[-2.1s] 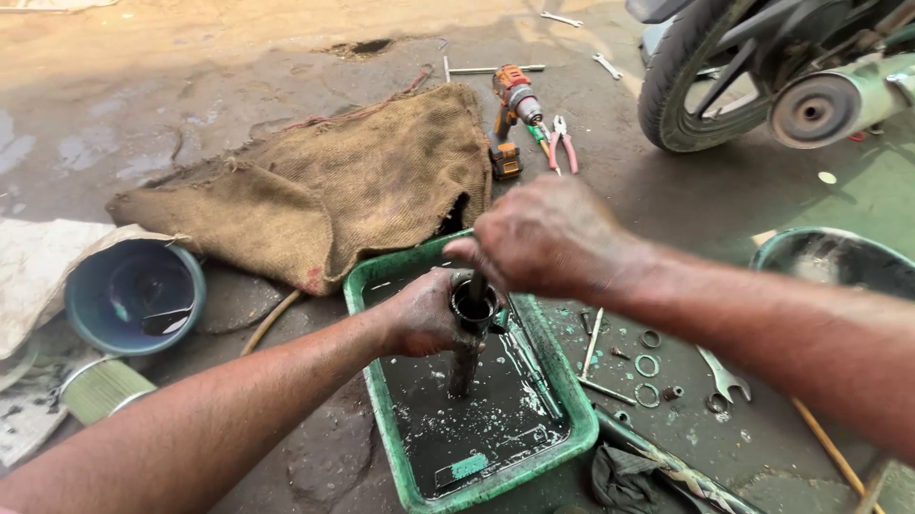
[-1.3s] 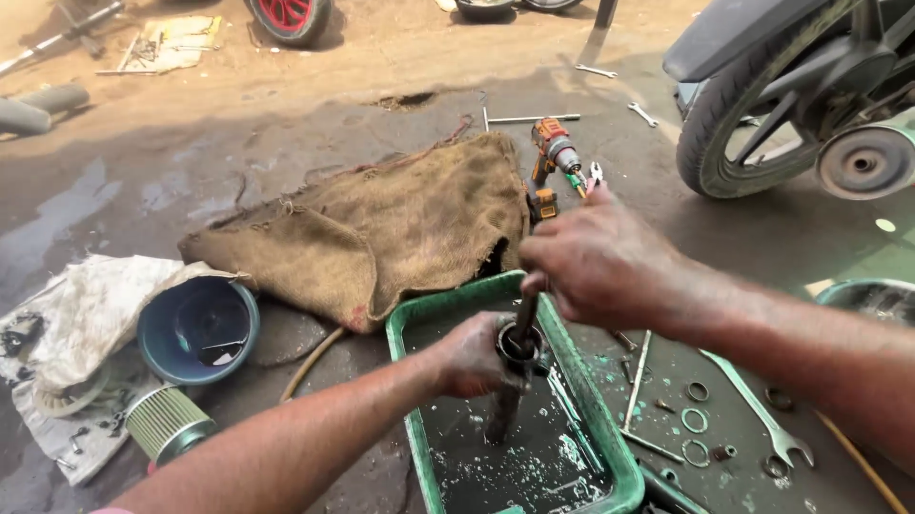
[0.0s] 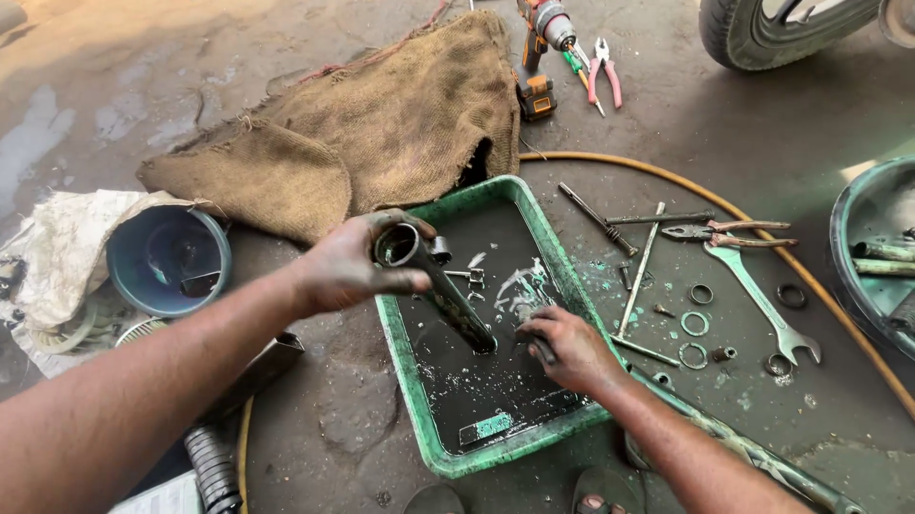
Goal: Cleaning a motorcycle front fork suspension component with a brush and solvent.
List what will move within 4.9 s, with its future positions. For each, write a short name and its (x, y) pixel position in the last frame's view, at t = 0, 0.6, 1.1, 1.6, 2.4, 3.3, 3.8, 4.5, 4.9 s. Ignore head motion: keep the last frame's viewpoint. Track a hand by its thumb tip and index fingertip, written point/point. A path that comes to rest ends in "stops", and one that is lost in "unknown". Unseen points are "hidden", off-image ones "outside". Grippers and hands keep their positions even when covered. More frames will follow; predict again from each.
black fork outer tube: (446, 296) (537, 389) (527, 376) (552, 230) (506, 271) (506, 304) (431, 299) (410, 320) (413, 319)
dark-handled paintbrush: (538, 340) (539, 329) (517, 385) (517, 385) (517, 385) (517, 385) (544, 382) (556, 341) (561, 336)
left hand: (427, 274)/(429, 241) (532, 429)/(540, 371) (538, 392)/(549, 336) (424, 346)/(441, 279) (407, 329)/(413, 282) (418, 375)/(418, 329) (362, 285)/(348, 295) (353, 312)/(351, 291) (343, 310)/(349, 294)
right hand: (531, 352)/(521, 333) (546, 371)/(537, 333) (544, 294)/(542, 316) (545, 214)/(613, 101) (499, 280)/(543, 179) (576, 263)/(585, 261) (527, 356)/(531, 339) (535, 352)/(530, 345) (536, 336)/(531, 336)

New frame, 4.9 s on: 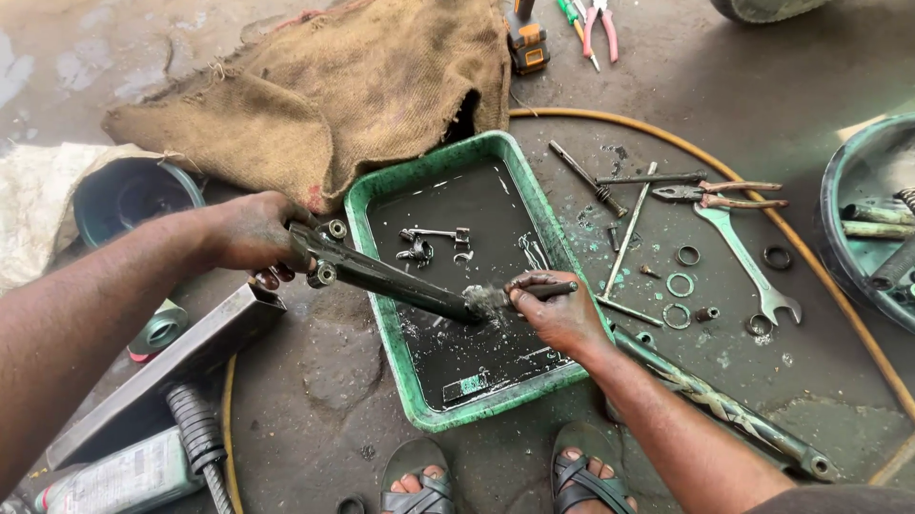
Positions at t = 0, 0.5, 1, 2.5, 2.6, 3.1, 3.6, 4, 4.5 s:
black fork outer tube: (383, 280) (380, 273) (386, 272) (389, 260) (394, 256) (408, 258) (410, 260) (418, 274) (430, 274)
dark-handled paintbrush: (520, 294) (500, 316) (410, 257) (481, 295) (484, 323) hidden hidden hidden hidden
left hand: (308, 269)/(317, 253) (327, 267)/(350, 219) (342, 262)/(369, 208) (346, 155)/(361, 240) (349, 158)/(367, 237) (384, 217)/(381, 217) (428, 259)/(446, 214) (439, 286)/(462, 238) (444, 288)/(467, 234)
right hand: (509, 299)/(506, 299) (505, 318)/(499, 305) (461, 261)/(450, 252) (492, 305)/(492, 291) (499, 325)/(500, 312) (423, 158)/(415, 140) (377, 179)/(383, 164) (397, 190)/(392, 173) (401, 192)/(406, 179)

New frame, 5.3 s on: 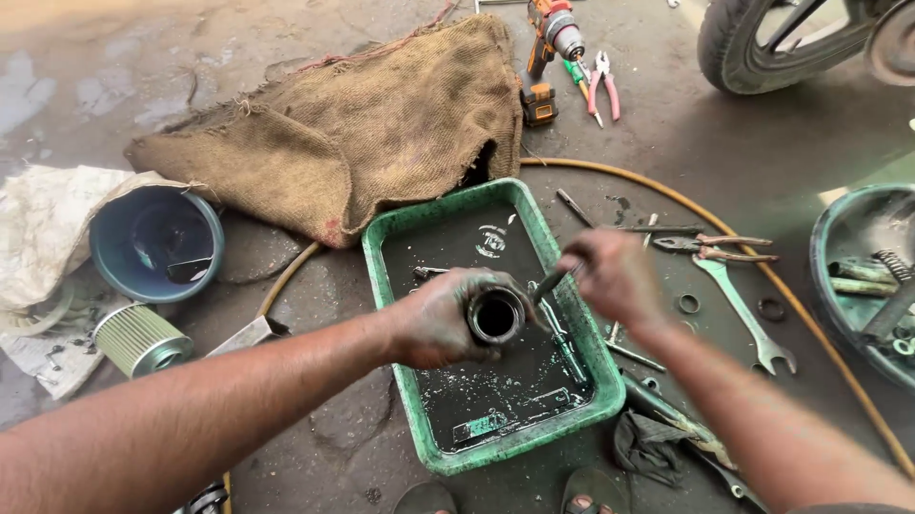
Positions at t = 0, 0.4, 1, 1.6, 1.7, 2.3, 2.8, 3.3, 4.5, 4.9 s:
black fork outer tube: (495, 317) (522, 374) (493, 320) (497, 315) (498, 306) (494, 314) (488, 302) (479, 307) (463, 294) (450, 290)
dark-handled paintbrush: (549, 283) (512, 295) (614, 213) (520, 262) (516, 256) (503, 259) (501, 256) (486, 228) (542, 327) (566, 335)
left hand: (498, 366)/(532, 322) (501, 405)/(552, 371) (507, 336)/(522, 299) (517, 326)/(536, 293) (521, 309)/(532, 286) (514, 317)/(530, 293) (505, 309)/(520, 276) (493, 319)/(515, 284) (434, 220)/(434, 240) (403, 226)/(408, 238)
right hand: (557, 261)/(566, 253) (512, 311)/(506, 295) (621, 221)/(602, 209) (504, 266)/(508, 243) (513, 280)/(509, 257) (506, 252)/(509, 230) (511, 259)/(518, 233) (490, 181)/(495, 172) (536, 331)/(538, 319) (558, 334)/(560, 330)

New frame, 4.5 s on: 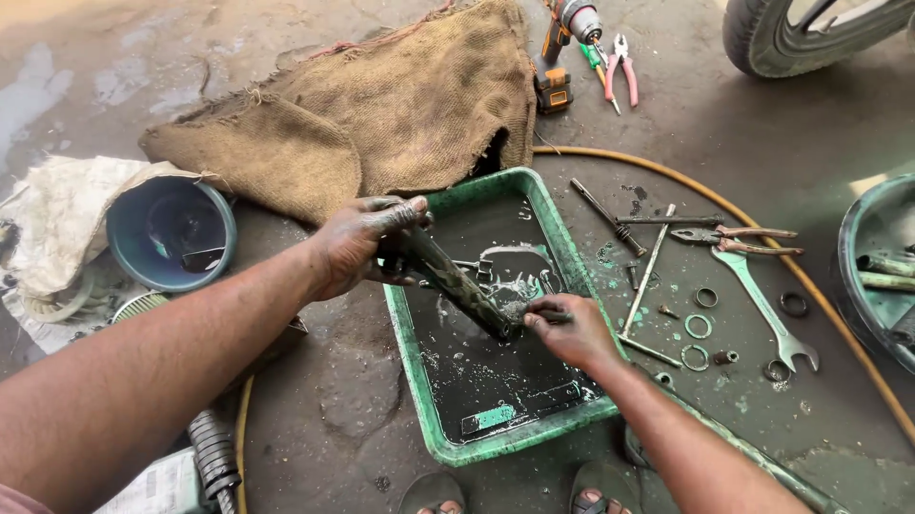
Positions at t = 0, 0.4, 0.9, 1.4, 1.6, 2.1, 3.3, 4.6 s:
black fork outer tube: (450, 278) (440, 275) (452, 281) (453, 299) (447, 302) (468, 294) (469, 300) (460, 298)
dark-handled paintbrush: (536, 313) (561, 321) (565, 320) (567, 321) (568, 308) (613, 194) (493, 212) (619, 253)
left hand: (418, 204)/(422, 225) (392, 211)/(397, 223) (417, 241)/(399, 249) (387, 281)/(426, 260) (386, 283)/(424, 267) (475, 256)/(484, 210) (491, 306)/(520, 264) (470, 273)/(496, 238)
right hand: (530, 317)/(533, 305) (552, 320)/(555, 316) (560, 321)/(560, 311) (553, 321)/(549, 317) (559, 317)/(573, 321) (622, 197)/(611, 199) (496, 204)/(502, 191) (645, 232)/(657, 242)

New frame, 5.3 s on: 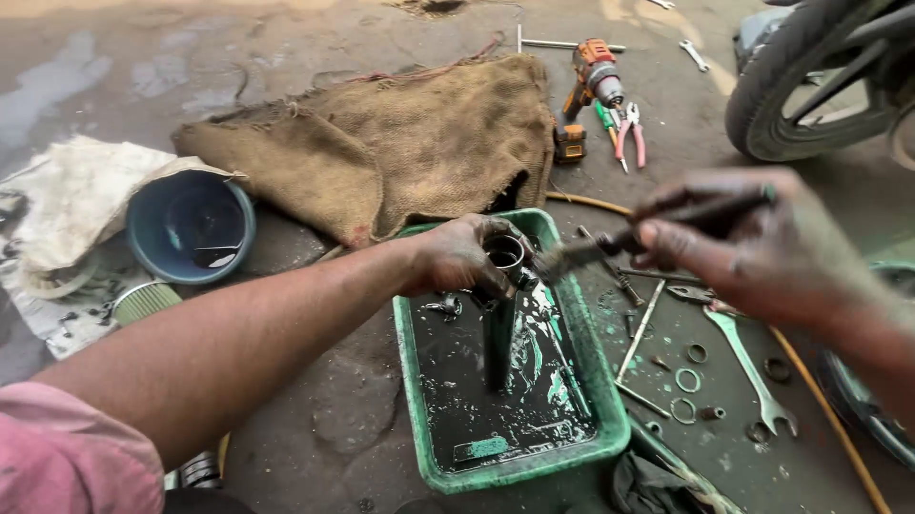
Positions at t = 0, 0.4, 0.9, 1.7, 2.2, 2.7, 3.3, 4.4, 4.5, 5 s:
black fork outer tube: (500, 310) (499, 322) (499, 327) (502, 322) (502, 319) (506, 320) (485, 308) (503, 332) (499, 335) (492, 331)
dark-handled paintbrush: (643, 233) (523, 249) (530, 260) (532, 228) (535, 231) (548, 219) (631, 232) (655, 174) (621, 172) (518, 252)
left hand: (511, 298)/(532, 263) (522, 309)/(535, 282) (525, 325)/(547, 289) (517, 325)/(543, 287) (523, 318)/(549, 280) (524, 320)/(547, 283) (483, 289)/(498, 256) (501, 347)/(551, 314) stops
right hand: (643, 244)/(630, 230) (507, 266)/(507, 247) (525, 255)/(527, 240) (526, 184)/(557, 200) (525, 195)/(560, 203) (538, 175)/(572, 185) (680, 175)/(708, 230) (695, 110)/(687, 129) (656, 100)/(648, 117) (522, 238)/(513, 226)

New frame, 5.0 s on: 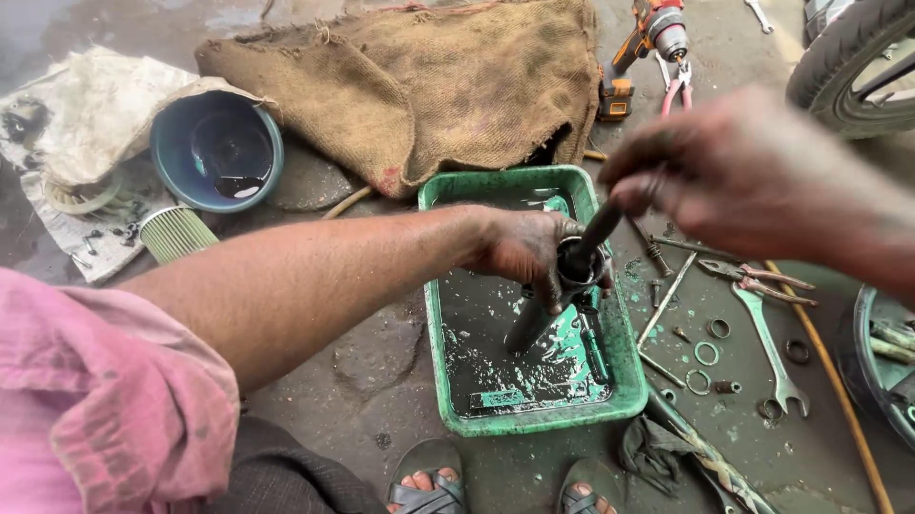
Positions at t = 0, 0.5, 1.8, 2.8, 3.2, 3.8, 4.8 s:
black fork outer tube: (550, 303) (550, 302) (545, 283) (546, 285) (545, 278) (547, 279) (536, 272)
dark-handled paintbrush: (606, 221) (596, 220) (604, 208) (638, 189) (636, 197) (636, 184) (637, 158)
left hand: (556, 317)/(609, 288) (550, 308)/(602, 278) (566, 272)/(580, 242) (570, 280)/(581, 245) (569, 265)/(584, 233) (576, 274)/(583, 245) (571, 266)/(582, 237)
right hand: (615, 207)/(603, 194) (604, 187)/(628, 175) (606, 223)/(600, 195) (589, 231)/(581, 205) (588, 236)/(583, 209) (591, 229)/(593, 202) (595, 200)/(589, 175)

